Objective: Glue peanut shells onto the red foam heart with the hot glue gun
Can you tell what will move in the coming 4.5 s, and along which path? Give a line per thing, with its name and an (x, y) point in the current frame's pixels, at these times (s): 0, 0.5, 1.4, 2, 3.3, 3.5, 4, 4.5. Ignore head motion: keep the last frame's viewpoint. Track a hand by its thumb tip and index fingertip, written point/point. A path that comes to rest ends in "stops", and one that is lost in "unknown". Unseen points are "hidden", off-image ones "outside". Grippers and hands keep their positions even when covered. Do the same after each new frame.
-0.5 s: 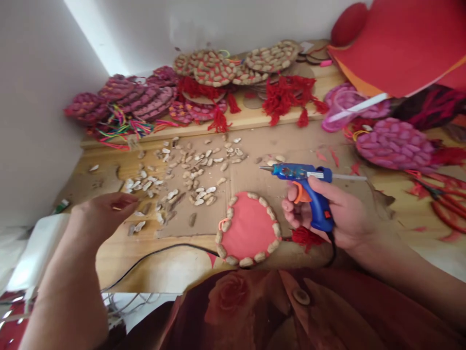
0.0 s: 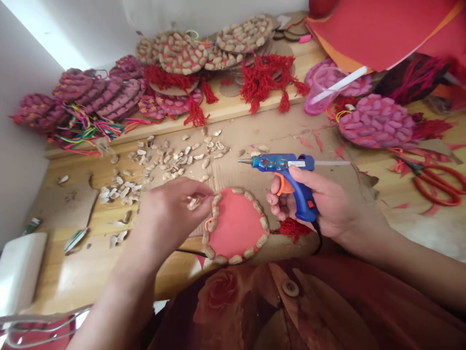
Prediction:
peanut shell: (215, 195) (226, 189) (217, 186) (224, 188) hidden hidden hidden (231, 187)
left hand: (202, 197)/(204, 195) (218, 191)/(222, 192) (212, 184)/(218, 182) (219, 189)/(222, 189) (212, 184)/(220, 178) (219, 186)/(224, 180) (220, 187)/(226, 174) (229, 188)/(233, 187)

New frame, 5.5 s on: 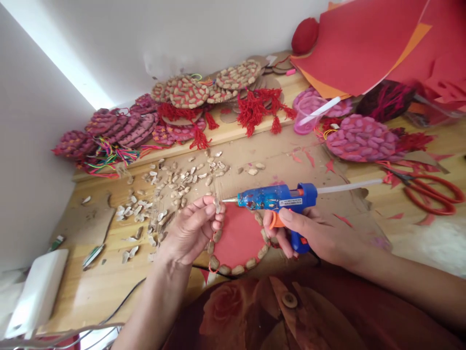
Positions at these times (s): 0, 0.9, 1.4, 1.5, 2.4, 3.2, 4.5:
left hand: (218, 207)/(216, 207) (225, 208)/(224, 210) (225, 207)/(224, 210) (226, 207)/(225, 209) (224, 206)/(224, 214) (224, 206)/(223, 213) (220, 202)/(219, 209)
right hand: (275, 209)/(272, 229) (276, 215)/(279, 241) (276, 216)/(276, 236) (275, 216)/(277, 237) (273, 213)/(278, 236) (272, 210)/(277, 231) (270, 224)/(288, 251)

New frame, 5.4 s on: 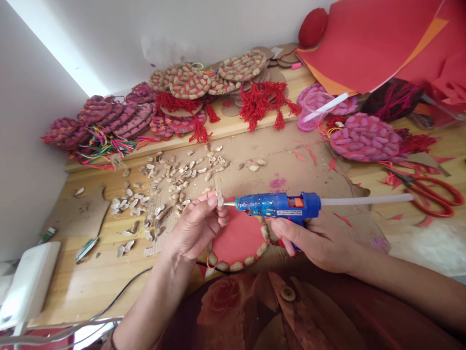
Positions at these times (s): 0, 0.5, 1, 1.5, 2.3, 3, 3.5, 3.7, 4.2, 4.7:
blue hot glue gun: (281, 209) (281, 209) (285, 188) (282, 187) stops
peanut shell: (220, 199) (220, 199) (219, 195) (228, 198) stops
left hand: (220, 198)/(219, 203) (220, 199)/(218, 205) (221, 195)/(215, 195) (226, 199)/(228, 197) (229, 199)/(231, 199) (227, 195)/(234, 195) (229, 200)/(236, 200) (227, 202)/(234, 201) (224, 200)/(230, 196) (227, 200)/(230, 201)
right hand: (273, 221)/(290, 246) (272, 222)/(290, 247) (274, 192)/(272, 211) (266, 193)/(271, 211) (266, 194)/(266, 208) (266, 194)/(268, 210) (263, 194)/(268, 210) (263, 194)/(269, 210) (263, 194)/(267, 209) (264, 194)/(265, 208)

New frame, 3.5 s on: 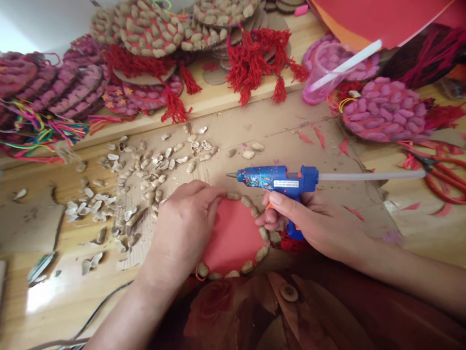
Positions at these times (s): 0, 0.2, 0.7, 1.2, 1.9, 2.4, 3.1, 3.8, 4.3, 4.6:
left hand: (218, 197)/(227, 196) (216, 200)/(226, 198) (212, 198)/(219, 193) (216, 198)/(220, 199) (211, 204)/(212, 184) (211, 200)/(215, 179) (214, 202)/(224, 193) (213, 206)/(224, 198) (211, 210)/(216, 179) (213, 210)/(218, 180)

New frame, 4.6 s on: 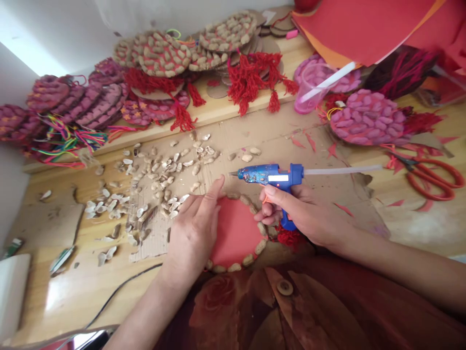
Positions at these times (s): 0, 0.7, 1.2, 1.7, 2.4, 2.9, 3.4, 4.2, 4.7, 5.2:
blue hot glue gun: (277, 178) (276, 178) (277, 179) (276, 179) (300, 168) (328, 150) (342, 161) (338, 151) (378, 166) hidden
red foam heart with tassel: (234, 231) (234, 231) (234, 231) (234, 231) (234, 231) (234, 223) (233, 217) (231, 214) (232, 218) (139, 232)
left hand: (215, 206)/(220, 179) (214, 211)/(223, 196) (216, 205)/(217, 194) (214, 205)/(214, 193) (209, 234)/(189, 205) (222, 262)/(212, 231) (199, 259)/(201, 254) (172, 240)/(170, 221) (203, 234)/(203, 212) (86, 236)/(92, 204)
right hand: (262, 186)/(266, 206) (262, 185)/(264, 204) (261, 188)/(264, 206) (261, 188)/(264, 205) (301, 155)/(286, 182) (345, 134)/(316, 167) (364, 149)/(328, 190) (349, 136)/(328, 173) (412, 146)/(358, 201) unknown

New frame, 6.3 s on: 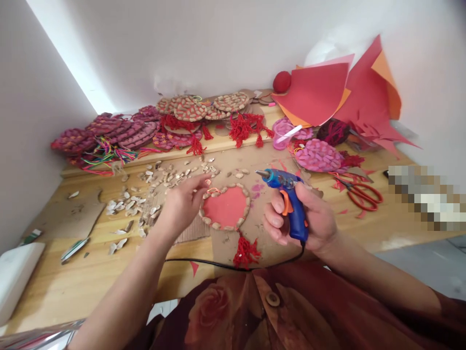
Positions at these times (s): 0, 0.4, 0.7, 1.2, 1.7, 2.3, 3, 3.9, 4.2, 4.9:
blue hot glue gun: (288, 192) (280, 183) (265, 185) (260, 188) (259, 187) (259, 188) (257, 186) (256, 188) stops
left hand: (207, 191)/(212, 177) (239, 262)/(248, 230) (235, 261)/(240, 239) (205, 217)/(203, 219) (194, 218)/(192, 218) (196, 215)/(197, 210) (233, 223)/(241, 204) (230, 228)/(247, 209) (231, 228)/(247, 210) (236, 228)/(249, 213)
right hand: (299, 183)/(283, 211) (285, 175)/(273, 196) (265, 177)/(256, 195) (259, 184)/(248, 196) (258, 183)/(247, 197) (256, 182)/(248, 198) (241, 205)/(244, 203) (241, 213)/(245, 207) (241, 214)/(247, 209) (243, 217)/(249, 213)

